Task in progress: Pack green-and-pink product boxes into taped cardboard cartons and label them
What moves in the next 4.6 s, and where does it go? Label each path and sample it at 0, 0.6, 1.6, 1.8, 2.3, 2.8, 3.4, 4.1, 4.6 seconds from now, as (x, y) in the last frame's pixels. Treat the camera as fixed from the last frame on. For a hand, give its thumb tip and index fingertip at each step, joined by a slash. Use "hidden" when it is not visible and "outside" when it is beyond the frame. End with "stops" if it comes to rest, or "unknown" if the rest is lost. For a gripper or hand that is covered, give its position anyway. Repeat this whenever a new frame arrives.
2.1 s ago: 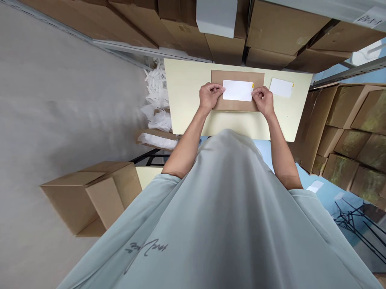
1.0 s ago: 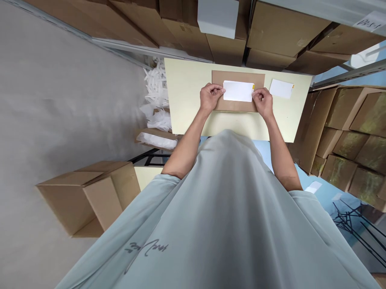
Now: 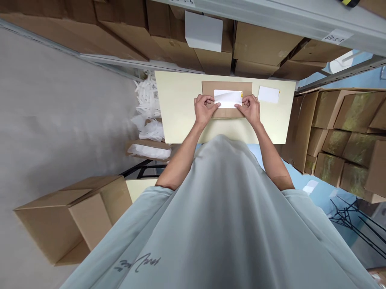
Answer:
white label with yellow mark: (228, 99) (228, 98) (228, 98) (228, 96) (228, 98) (227, 101) (236, 94) hidden hidden
small taped cardboard carton: (227, 100) (227, 100) (227, 100) (227, 100) (227, 100) (227, 100) (238, 108) (256, 147) (293, 217)
left hand: (219, 104)/(214, 102) (221, 100)/(213, 100) (220, 88)/(214, 88) (230, 98)/(231, 91) (227, 106)/(224, 93) (227, 113)/(222, 99) (213, 115)/(213, 114) (240, 145)/(232, 150) (279, 202)/(274, 196)
right hand: (236, 103)/(242, 103) (238, 100)/(242, 103) (241, 91)/(242, 92) (232, 98)/(230, 89) (227, 106)/(227, 94) (237, 106)/(239, 94) (253, 118)/(257, 109) (267, 146)/(264, 143) (300, 219)/(291, 213)

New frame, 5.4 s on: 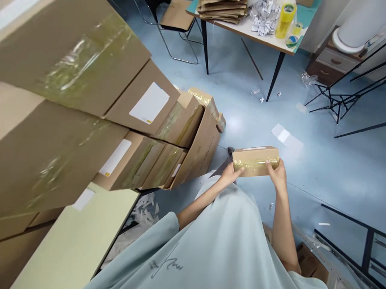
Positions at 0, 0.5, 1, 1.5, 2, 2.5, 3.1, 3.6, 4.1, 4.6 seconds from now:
small taped cardboard carton: (256, 161) (233, 69) (181, 23) (145, 43) (150, 72) (148, 66) (144, 55) (144, 55) hidden hidden
left hand: (245, 168)/(242, 164) (231, 96)/(227, 96) (198, 52)/(197, 55) (168, 57)/(167, 60) (165, 78)/(165, 81) (171, 76)/(171, 82) (189, 84)/(182, 92) (199, 160)/(191, 171) outside outside
right hand: (266, 160)/(271, 158) (238, 65)/(249, 60) (175, 15)/(175, 9) (140, 46)/(136, 44) (147, 79)/(147, 78) unknown

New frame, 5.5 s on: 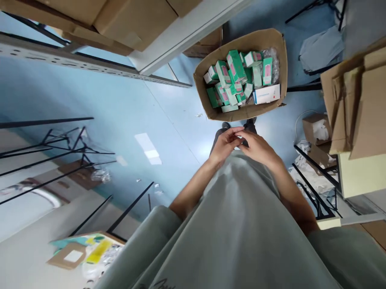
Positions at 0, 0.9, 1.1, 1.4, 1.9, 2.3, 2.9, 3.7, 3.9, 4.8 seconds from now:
green-and-pink product box: (223, 74) (216, 70) (216, 70) (219, 77) (255, 102) (303, 144) (318, 251) outside outside outside
left hand: (242, 141)/(244, 129) (222, 78)/(217, 81) (221, 78)/(217, 79) (223, 93)/(221, 94) (249, 121)/(241, 113) (273, 146)/(274, 130) (286, 208)/(302, 205) (313, 273)/(306, 260) (316, 267)/(310, 262) (352, 283)/(334, 267)
right hand: (238, 144)/(230, 137) (220, 93)/(221, 97) (220, 97)/(220, 100) (224, 88)/(226, 90) (254, 89)/(258, 85) (319, 138)/(316, 133) (324, 261)/(325, 244) outside/(310, 280) outside/(314, 283) outside/(340, 287)

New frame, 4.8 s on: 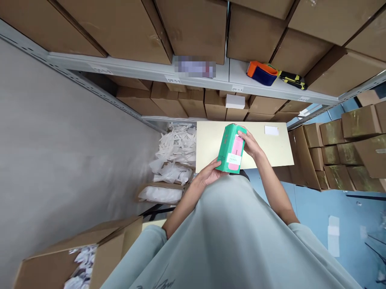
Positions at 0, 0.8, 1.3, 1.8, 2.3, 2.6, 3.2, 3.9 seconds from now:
green-and-pink product box: (232, 149) (223, 144) (225, 141) (228, 143) (223, 145) (224, 145) (220, 145) (220, 131)
left hand: (224, 162)/(229, 154) (215, 156)/(222, 149) (221, 151)/(217, 142) (219, 151)/(220, 147) (220, 157)/(218, 147) (218, 155)/(220, 149) (214, 155)/(217, 152) (205, 140)/(210, 143)
right hand: (237, 131)/(234, 129) (230, 122)/(223, 123) (226, 123)/(229, 125) (232, 125)/(234, 126) (233, 128)/(232, 128) (229, 132)/(230, 127) (230, 132)/(228, 127) (217, 135)/(221, 128)

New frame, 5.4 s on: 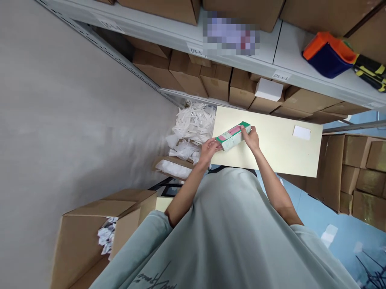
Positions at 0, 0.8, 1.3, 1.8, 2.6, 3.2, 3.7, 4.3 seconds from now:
green-and-pink product box: (233, 136) (227, 124) stops
flattened cardboard carton: hidden hidden hidden outside outside outside outside (122, 271)
left hand: (220, 142)/(218, 139) (221, 140)/(218, 140) (215, 164)/(215, 165) (193, 241)/(193, 239) outside outside outside outside

